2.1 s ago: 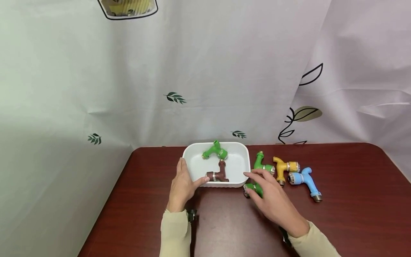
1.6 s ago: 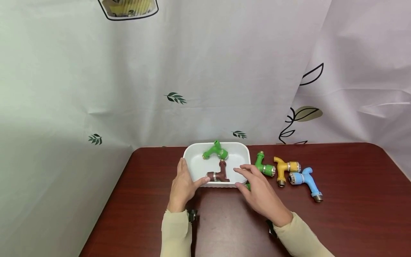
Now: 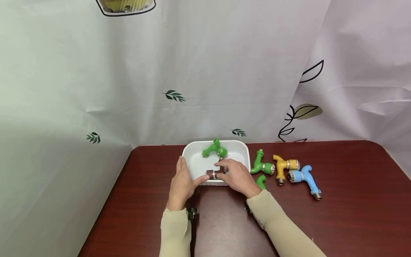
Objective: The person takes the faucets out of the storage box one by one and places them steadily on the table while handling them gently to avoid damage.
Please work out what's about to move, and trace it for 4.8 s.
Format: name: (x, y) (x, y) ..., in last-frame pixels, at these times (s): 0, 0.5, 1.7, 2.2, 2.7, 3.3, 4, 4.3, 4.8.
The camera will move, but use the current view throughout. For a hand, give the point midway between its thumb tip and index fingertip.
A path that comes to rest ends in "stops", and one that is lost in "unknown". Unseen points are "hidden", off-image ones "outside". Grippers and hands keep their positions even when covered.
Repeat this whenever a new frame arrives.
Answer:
brown faucet: (218, 173) (218, 172) (217, 171) (217, 171) (217, 170) (217, 168) (223, 165) (226, 164) (231, 164)
right hand: (213, 172) (212, 175) (215, 174) (215, 174) (216, 173) (217, 171) (224, 168) (227, 167) (232, 169)

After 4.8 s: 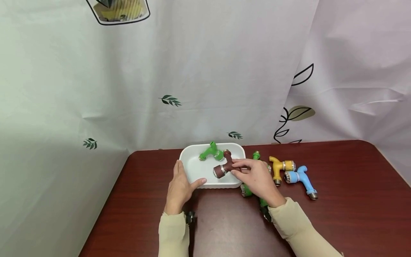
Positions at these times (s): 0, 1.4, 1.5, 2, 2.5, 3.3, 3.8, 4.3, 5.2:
brown faucet: (227, 166) (247, 174) (249, 175) (257, 179) (269, 186) (284, 197) (287, 202) (287, 207) (287, 207)
right hand: (228, 171) (250, 180) (252, 181) (262, 186) (276, 193) (290, 203) (293, 209) (291, 214) (292, 214)

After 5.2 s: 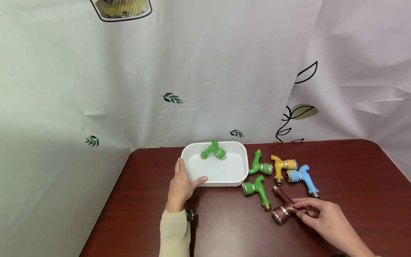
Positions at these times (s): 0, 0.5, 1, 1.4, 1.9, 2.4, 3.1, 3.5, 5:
right hand: (294, 213) (294, 211) (293, 211) (293, 212) (296, 208) (291, 199) (281, 189) (272, 182) (242, 163)

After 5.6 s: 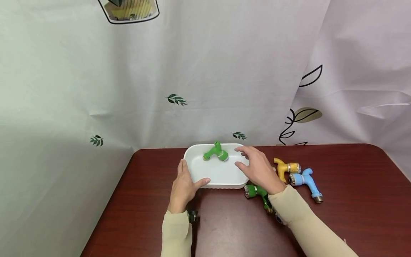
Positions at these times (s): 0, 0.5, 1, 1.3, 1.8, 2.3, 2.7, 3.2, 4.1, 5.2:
green faucet: (216, 150) (216, 150) (216, 150) (216, 150) (217, 150) (220, 153) (223, 154) (227, 156) (229, 154) (240, 156)
right hand: (233, 158) (225, 152) (219, 148) (217, 147) (215, 151) (219, 151) (221, 154) (222, 154) (226, 150) (241, 154)

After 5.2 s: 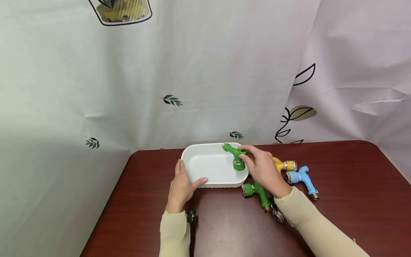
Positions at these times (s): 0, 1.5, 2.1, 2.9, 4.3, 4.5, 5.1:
green faucet: (236, 155) (259, 170) (271, 173) (290, 182) (310, 199) (312, 200) (315, 206)
right hand: (237, 153) (263, 169) (277, 174) (300, 182) (318, 194) (320, 195) (323, 201)

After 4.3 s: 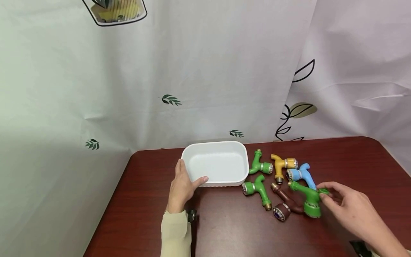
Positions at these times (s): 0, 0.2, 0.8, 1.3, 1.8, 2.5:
green faucet: (311, 196) (313, 198) (316, 203) (318, 207) (316, 207) hidden
right hand: (320, 192) (322, 193) (325, 198) (326, 206) (323, 208) unknown

